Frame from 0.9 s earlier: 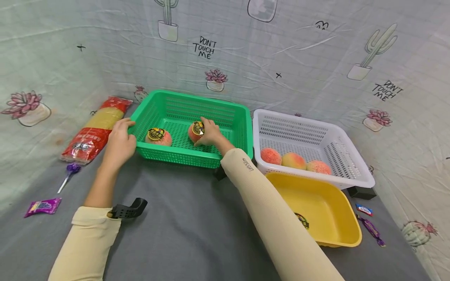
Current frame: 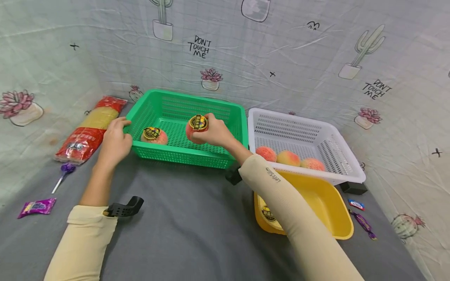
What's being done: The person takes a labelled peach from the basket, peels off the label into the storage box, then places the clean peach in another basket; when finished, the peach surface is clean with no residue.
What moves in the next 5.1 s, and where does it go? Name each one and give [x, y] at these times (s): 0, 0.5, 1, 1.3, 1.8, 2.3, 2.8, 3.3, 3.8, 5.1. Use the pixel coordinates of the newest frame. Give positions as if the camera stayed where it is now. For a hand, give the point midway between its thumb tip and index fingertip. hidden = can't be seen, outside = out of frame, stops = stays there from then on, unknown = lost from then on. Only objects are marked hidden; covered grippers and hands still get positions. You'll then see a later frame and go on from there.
pink-red peach: [198, 130] [212, 181] [224, 224] [226, 226] [227, 225] [227, 225] [227, 224] [227, 225] [227, 225] [277, 149]
round black and yellow label: [199, 123] [214, 177] [226, 222] [229, 225] [231, 227] [232, 226] [287, 190] [292, 199] hidden [292, 201]
left hand: [124, 127] [133, 119] [202, 164] [212, 204] [223, 223] [227, 223] [226, 224] [226, 225] [216, 176] [207, 155]
right hand: [196, 127] [210, 180] [220, 225] [225, 226] [241, 236] [242, 232] [293, 196] [300, 203] [260, 198] [271, 150]

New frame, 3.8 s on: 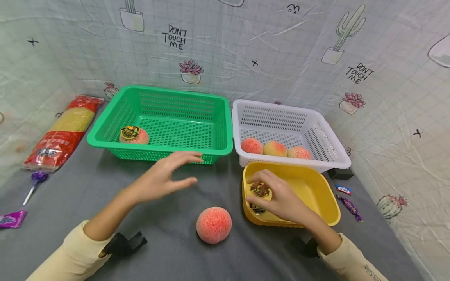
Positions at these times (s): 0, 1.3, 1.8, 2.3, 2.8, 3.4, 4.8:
pink-red peach: [214, 225] [260, 143] [263, 126] [259, 135] stops
round black and yellow label: [129, 133] [129, 133] [129, 133] [129, 133] [129, 133] [129, 133] [139, 125]
left hand: [198, 175] [190, 153] [190, 154] [189, 154] [188, 153] [109, 124] [100, 129]
right hand: [247, 194] [254, 144] [261, 125] [259, 134] [257, 119] [184, 117] [137, 129]

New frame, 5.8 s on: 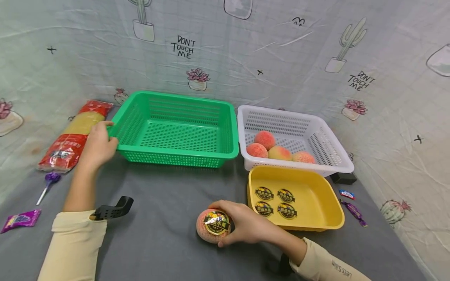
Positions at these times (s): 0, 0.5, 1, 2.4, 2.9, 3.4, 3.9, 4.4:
round black and yellow label: [217, 222] [215, 222] [216, 221] [301, 195] [303, 202] stops
left hand: [109, 128] [161, 145] [208, 219] [213, 224] [213, 223] [213, 223] [211, 186] [202, 157]
right hand: [210, 227] [212, 225] [225, 225] [306, 199] [312, 208] [304, 199] [254, 197] [213, 227]

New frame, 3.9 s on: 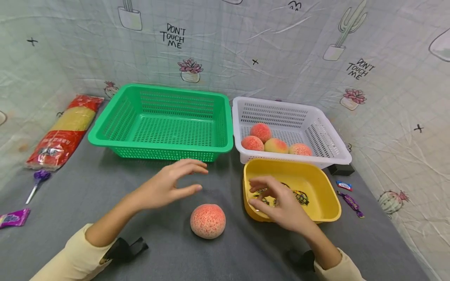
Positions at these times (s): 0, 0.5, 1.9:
pale speckled pink peach: [208, 221] [207, 222] [288, 131]
left hand: [203, 182] [194, 153] [193, 151]
right hand: [249, 193] [206, 224] [286, 126]

